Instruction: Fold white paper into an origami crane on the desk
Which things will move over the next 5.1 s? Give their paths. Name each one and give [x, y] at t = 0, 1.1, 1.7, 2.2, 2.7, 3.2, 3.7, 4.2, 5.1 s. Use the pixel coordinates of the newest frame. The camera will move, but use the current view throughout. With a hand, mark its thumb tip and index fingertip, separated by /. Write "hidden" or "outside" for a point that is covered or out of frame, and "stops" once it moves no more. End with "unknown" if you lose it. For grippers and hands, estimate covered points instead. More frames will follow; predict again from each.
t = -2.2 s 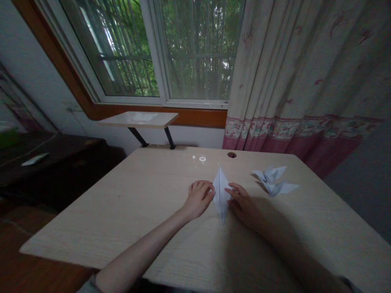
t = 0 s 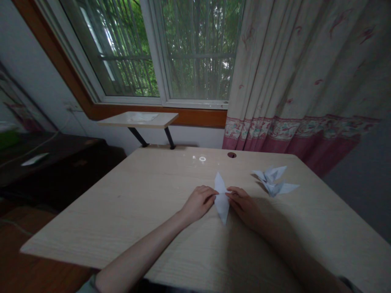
left hand: [215, 197]/[220, 197] [224, 217]/[220, 198] [227, 225]/[221, 198] [218, 203]/[219, 197] [212, 201]/[219, 196] [211, 205]/[219, 196] [211, 206]/[219, 196] [210, 207]/[219, 196] [212, 195]/[218, 193]
right hand: [231, 199]/[223, 196] [231, 201]/[222, 198] [231, 201]/[222, 199] [232, 205]/[223, 198] [227, 214]/[222, 194] [225, 217]/[220, 194] [233, 207]/[223, 193] [231, 205]/[223, 194] [233, 196]/[224, 190]

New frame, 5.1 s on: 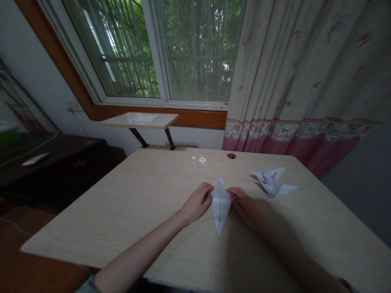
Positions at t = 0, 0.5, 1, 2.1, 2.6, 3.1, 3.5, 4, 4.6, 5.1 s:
left hand: [211, 195]/[217, 194] [210, 195]/[216, 195] [222, 217]/[218, 197] [210, 200]/[217, 199] [215, 209]/[219, 201] [216, 204]/[218, 207] [217, 206]/[217, 208] [218, 204]/[216, 202] stops
right hand: [232, 197]/[223, 191] [233, 198]/[226, 193] [232, 202]/[220, 195] [233, 202]/[226, 198] [236, 207]/[225, 201] [234, 207]/[225, 202] [229, 204]/[228, 205] [228, 201]/[228, 206] [234, 200]/[229, 205] [236, 202]/[230, 205]

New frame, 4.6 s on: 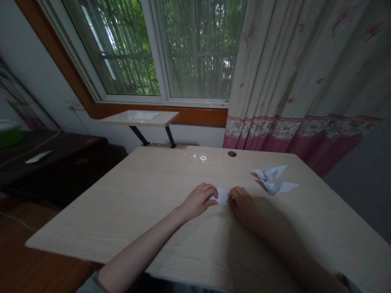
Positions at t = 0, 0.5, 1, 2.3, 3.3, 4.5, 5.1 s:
left hand: [218, 202]/[217, 199] [218, 203]/[218, 199] [217, 202]/[220, 201] [213, 197]/[217, 198] [221, 210]/[219, 199] [211, 201]/[222, 200] [217, 203]/[222, 200]

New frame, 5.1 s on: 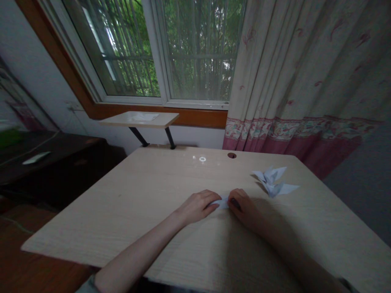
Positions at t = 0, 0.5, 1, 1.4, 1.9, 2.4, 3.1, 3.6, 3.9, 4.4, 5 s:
right hand: [232, 201]/[231, 204] [231, 201]/[229, 205] [236, 202]/[228, 204] [236, 202]/[227, 202] [238, 207]/[225, 203] [234, 207]/[223, 203] [231, 202]/[225, 204] [232, 201]/[224, 200] [233, 201]/[224, 198] [234, 201]/[228, 200] [234, 202]/[227, 203]

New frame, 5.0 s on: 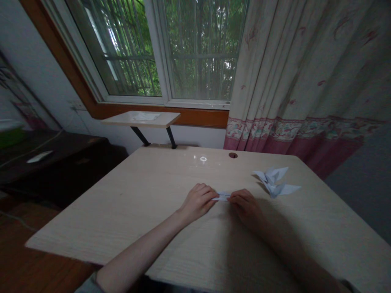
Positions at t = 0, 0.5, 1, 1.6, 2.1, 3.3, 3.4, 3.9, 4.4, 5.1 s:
white folded origami paper: [223, 198] [221, 202] [221, 203] [221, 203] [221, 204] [223, 202] [223, 201] [224, 204] [222, 205] [221, 208]
left hand: [218, 200]/[218, 198] [221, 210]/[218, 205] [220, 209]/[219, 201] [220, 209]/[223, 201] [219, 210]/[222, 203] [216, 204]/[223, 198] [215, 202]/[223, 198] [213, 198]/[221, 199] [216, 201]/[220, 197] [215, 202]/[219, 199]
right hand: [235, 202]/[228, 203] [232, 208]/[226, 209] [230, 206]/[226, 210] [230, 206]/[226, 208] [233, 205]/[226, 206] [233, 202]/[225, 201] [232, 203]/[225, 203] [231, 205]/[224, 206] [232, 209]/[221, 205] [233, 208]/[220, 200]

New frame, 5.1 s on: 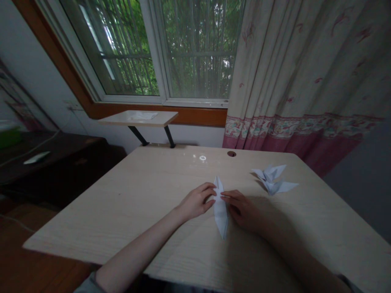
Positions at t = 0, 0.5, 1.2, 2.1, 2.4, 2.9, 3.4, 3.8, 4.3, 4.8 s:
white folded origami paper: [220, 207] [220, 207] [221, 209] [221, 207] [222, 209] [221, 209] [224, 208] [226, 207] [228, 198] [227, 186]
left hand: [214, 200]/[218, 198] [213, 211]/[219, 199] [216, 204]/[218, 200] [214, 198]/[219, 192] [216, 199]/[219, 195] [219, 203]/[220, 197] [219, 201]/[219, 196] [221, 205]/[221, 200] [219, 203]/[223, 191] [215, 199]/[220, 182]
right hand: [232, 207]/[219, 199] [231, 208]/[221, 199] [230, 206]/[223, 200] [232, 200]/[223, 193] [229, 202]/[220, 196] [229, 203]/[220, 195] [229, 198]/[226, 203] [229, 197]/[228, 202] [233, 196]/[228, 196] [237, 200]/[227, 195]

